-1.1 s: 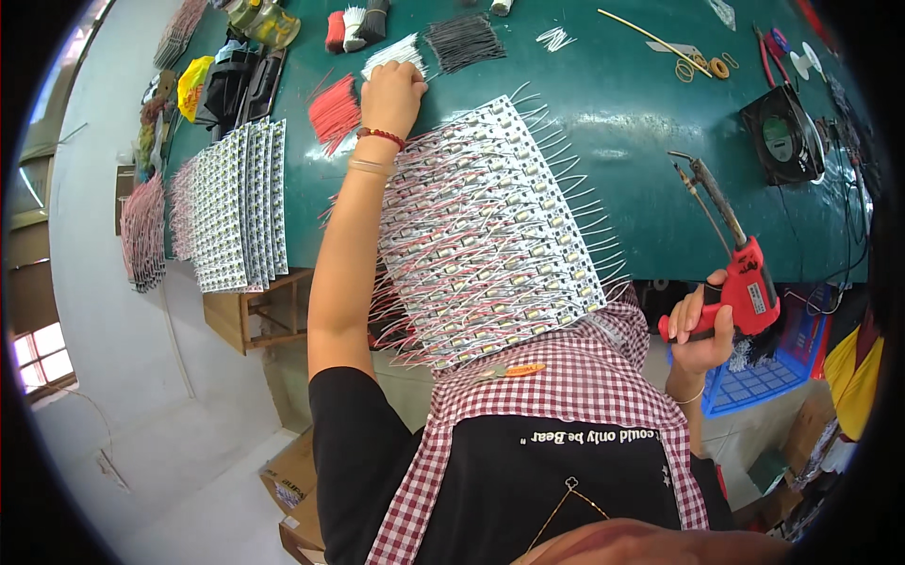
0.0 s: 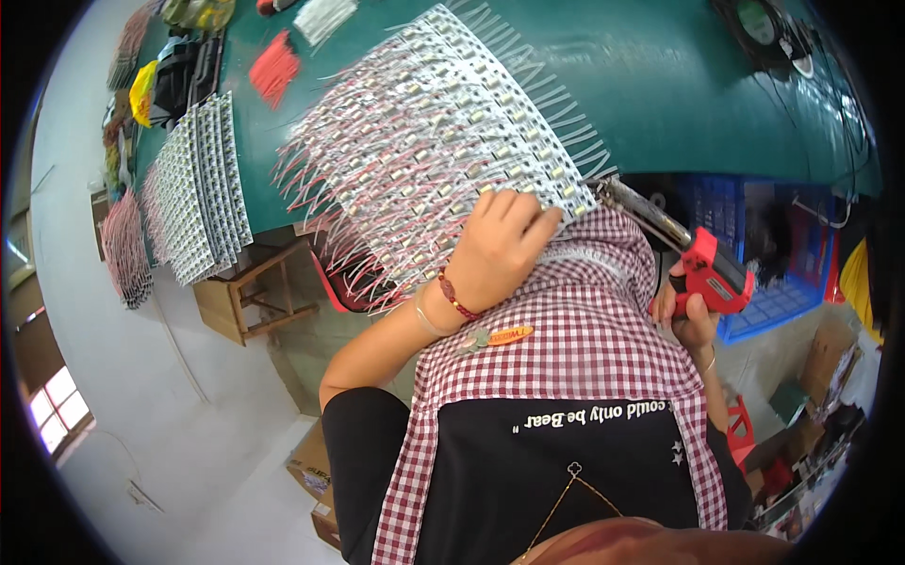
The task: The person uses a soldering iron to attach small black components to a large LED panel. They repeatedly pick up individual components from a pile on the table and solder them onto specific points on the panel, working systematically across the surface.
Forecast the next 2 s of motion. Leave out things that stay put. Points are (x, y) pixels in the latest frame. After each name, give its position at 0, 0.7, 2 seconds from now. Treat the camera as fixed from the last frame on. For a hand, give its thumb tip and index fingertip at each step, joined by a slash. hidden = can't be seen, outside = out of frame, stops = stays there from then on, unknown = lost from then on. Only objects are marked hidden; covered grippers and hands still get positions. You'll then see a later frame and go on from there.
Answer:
red soldering gun: (703, 263) (673, 293) (718, 236)
thin white wire: (554, 215) (557, 216) (500, 233)
left hand: (537, 228)/(555, 214) (535, 231)/(554, 215) (469, 241)/(492, 225)
right hand: (696, 300)/(673, 258) (650, 325)/(648, 323) (712, 271)/(686, 235)

